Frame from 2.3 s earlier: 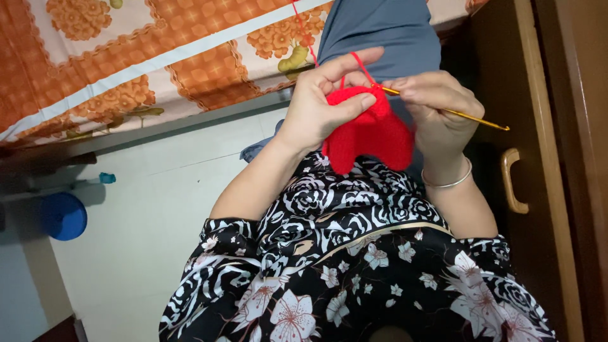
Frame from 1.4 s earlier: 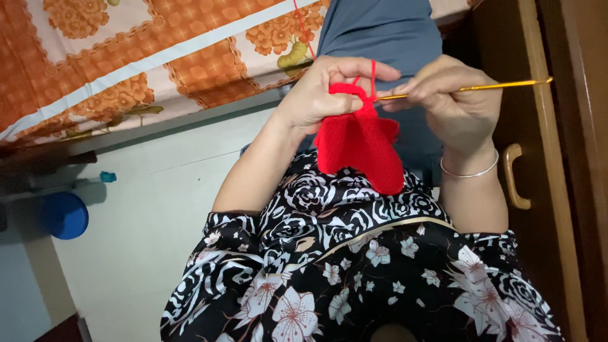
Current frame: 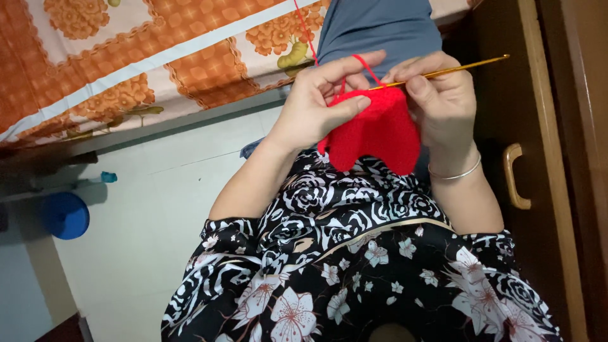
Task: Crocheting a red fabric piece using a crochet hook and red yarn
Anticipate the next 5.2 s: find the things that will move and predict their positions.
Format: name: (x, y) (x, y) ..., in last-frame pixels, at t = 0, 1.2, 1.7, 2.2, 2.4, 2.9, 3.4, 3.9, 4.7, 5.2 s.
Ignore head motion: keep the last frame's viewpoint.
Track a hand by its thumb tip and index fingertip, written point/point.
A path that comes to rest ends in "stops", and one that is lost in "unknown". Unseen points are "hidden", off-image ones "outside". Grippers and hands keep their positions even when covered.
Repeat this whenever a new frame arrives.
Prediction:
red crocheted fabric piece: (372, 128) (365, 131) (362, 132) (360, 129) (361, 119) (360, 128) (354, 133) (364, 130) (376, 133) (374, 129)
gold crochet hook: (437, 73) (452, 79) (434, 67) (440, 76) (435, 102) (410, 125) (442, 129) (439, 90) (431, 108) (429, 81)
left hand: (365, 107)/(379, 59) (354, 102)/(368, 61) (352, 102)/(363, 57) (343, 99)/(354, 58) (345, 96)/(355, 54) (363, 103)/(361, 63) (349, 96)/(365, 69) (353, 93)/(365, 64) (364, 97)/(369, 56) (372, 96)/(367, 60)
right hand: (411, 81)/(407, 79) (420, 87)/(421, 80) (417, 75)/(409, 73) (401, 83)/(404, 79) (387, 90)/(393, 88) (379, 95)/(376, 93) (403, 112)/(405, 111) (413, 92)/(407, 88) (390, 92)/(388, 80) (414, 80)/(409, 62)

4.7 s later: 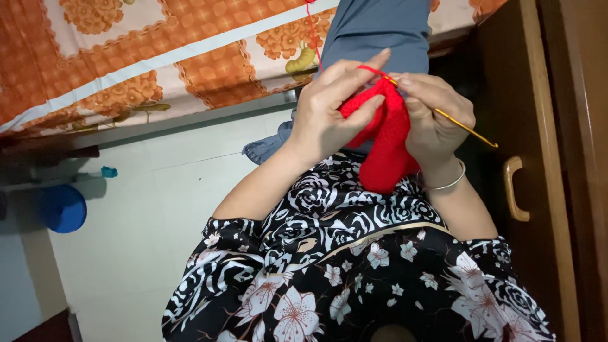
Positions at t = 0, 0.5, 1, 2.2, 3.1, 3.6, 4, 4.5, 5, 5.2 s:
red crocheted fabric piece: (386, 135) (383, 132) (386, 136) (356, 145) (375, 139) (371, 115) (362, 97) (363, 99) (357, 94) (360, 95)
gold crochet hook: (442, 112) (439, 87) (438, 94) (460, 97) (434, 93) (396, 66) (363, 55) (367, 61) (345, 52) (338, 49)
left hand: (376, 99)/(384, 58) (383, 99)/(380, 63) (390, 113)/(371, 31) (366, 117)/(386, 64) (381, 102)/(392, 55) (333, 71)/(350, 40) (309, 64)/(316, 36) (309, 73)/(315, 40) (290, 63)/(288, 30) (284, 60)/(282, 27)
right hand: (403, 95)/(400, 83) (425, 85)/(420, 68) (419, 94)/(414, 86) (428, 100)/(421, 99) (406, 95)/(399, 91) (397, 107)/(393, 87) (420, 79)/(436, 70) (414, 79)/(421, 66) (428, 85)/(430, 59) (440, 78)/(439, 55)

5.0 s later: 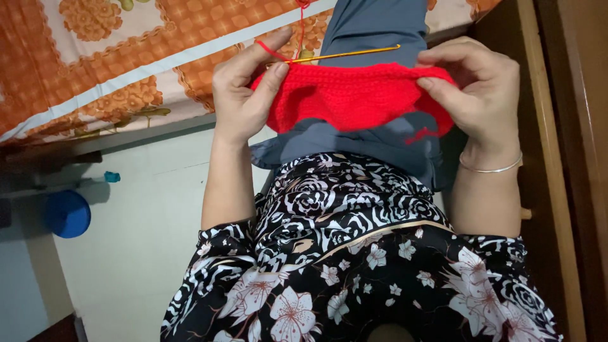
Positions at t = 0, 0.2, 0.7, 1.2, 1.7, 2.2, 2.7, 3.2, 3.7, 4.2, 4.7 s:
red crocheted fabric piece: (353, 96) (356, 97) (360, 101) (349, 92) (346, 79) (356, 81) (360, 81) (364, 91) (380, 127) (384, 141) (379, 135)
gold crochet hook: (340, 55) (332, 52) (329, 58) (303, 40) (297, 39) (310, 36) (321, 36) (336, 47) (427, 97) (434, 100) (431, 91)
left hand: (285, 67)/(283, 34) (279, 64)/(276, 32) (273, 64)/(276, 56) (239, 50)/(245, 41) (235, 50)/(238, 42) (247, 48)/(249, 38) (259, 50)/(261, 39) (270, 57)/(273, 45) (367, 93)/(377, 85) (374, 104)/(385, 67) (364, 117)/(369, 65)
right hand: (424, 85)/(426, 59) (436, 78)/(434, 55) (442, 80)/(452, 53) (433, 83)/(456, 49) (456, 87)/(433, 73) (467, 71)/(475, 67) (469, 72)/(478, 60) (465, 81)/(462, 71) (407, 119)/(385, 84) (410, 104)/(407, 100) (416, 92)/(417, 88)

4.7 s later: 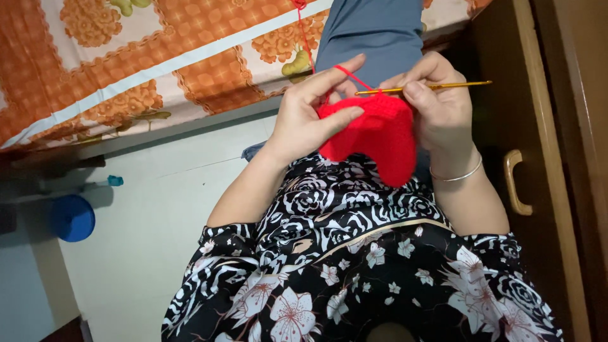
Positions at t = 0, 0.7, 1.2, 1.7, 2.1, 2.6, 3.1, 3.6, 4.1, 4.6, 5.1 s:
gold crochet hook: (424, 87) (436, 92) (429, 106) (441, 100) (445, 90) (437, 86) (420, 129) (437, 128) (450, 98) (427, 110) (423, 84)
left hand: (357, 115)/(361, 63) (349, 105)/(357, 72) (351, 106)/(357, 68) (348, 105)/(355, 68) (348, 107)/(355, 79) (348, 106)/(354, 78) (352, 103)/(355, 67) (361, 101)/(368, 70) (346, 93)/(357, 63) (362, 96)/(370, 61) (368, 97)/(373, 72)
right hand: (409, 89)/(410, 85) (416, 93)/(414, 90) (395, 113)/(403, 102) (401, 103)/(415, 96) (407, 98)/(418, 90) (407, 89)/(415, 84) (378, 103)/(384, 107) (393, 110)/(391, 106) (412, 99)/(422, 90) (387, 101)/(403, 100) (411, 84)/(417, 83)

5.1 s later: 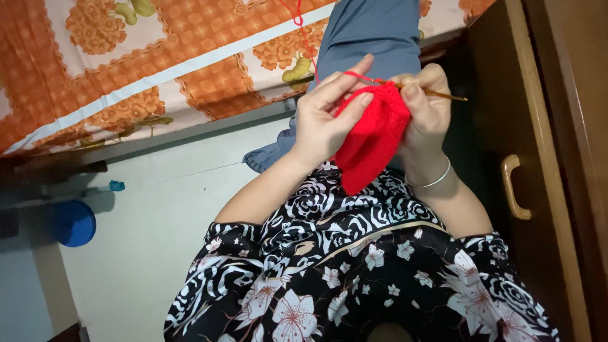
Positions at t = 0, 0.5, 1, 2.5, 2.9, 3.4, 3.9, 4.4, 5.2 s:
gold crochet hook: (420, 89) (430, 98) (448, 105) (430, 99) (430, 93) (433, 78) (445, 83) (412, 126) (447, 88)
left hand: (367, 102)/(371, 78) (365, 106)/(364, 61) (367, 110)/(369, 74) (365, 108)/(373, 68) (371, 109)/(373, 66) (355, 103)/(370, 75) (354, 105)/(366, 76) (366, 106)/(367, 69) (365, 99)/(372, 75)
right hand: (408, 89)/(414, 88) (396, 98)/(408, 95) (415, 102)/(413, 98) (398, 99)/(407, 97) (400, 96)/(406, 91) (414, 86)/(412, 84) (413, 89)/(419, 83) (385, 98)/(382, 97) (429, 87)/(419, 91)

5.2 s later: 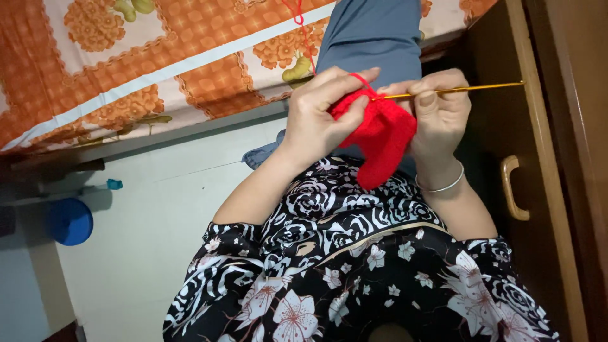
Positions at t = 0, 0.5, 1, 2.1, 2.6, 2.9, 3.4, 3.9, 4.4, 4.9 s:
red crocheted fabric piece: (378, 131) (373, 131) (376, 125) (364, 141) (364, 143) (373, 128) (381, 128) (370, 134) stops
gold crochet hook: (450, 90) (426, 110) (428, 91) (453, 111) (463, 87) (444, 96) (442, 85) (429, 81) (433, 81) (441, 79)
left hand: (368, 100)/(376, 76) (371, 104)/(376, 74) (372, 102)/(366, 73) (370, 112)/(374, 76) (362, 120)/(381, 91) (370, 103)/(384, 71) (360, 110)/(378, 69) (355, 100)/(374, 84) (361, 104)/(371, 79) (361, 104)/(372, 82)
right hand: (433, 89)/(422, 93) (388, 105)/(400, 99) (411, 88)/(426, 86) (421, 107)/(420, 104) (438, 92)/(446, 82) (412, 94)/(424, 91) (411, 89)/(419, 85) (411, 84)/(411, 84) (413, 85)/(417, 81) (421, 85)/(424, 82)

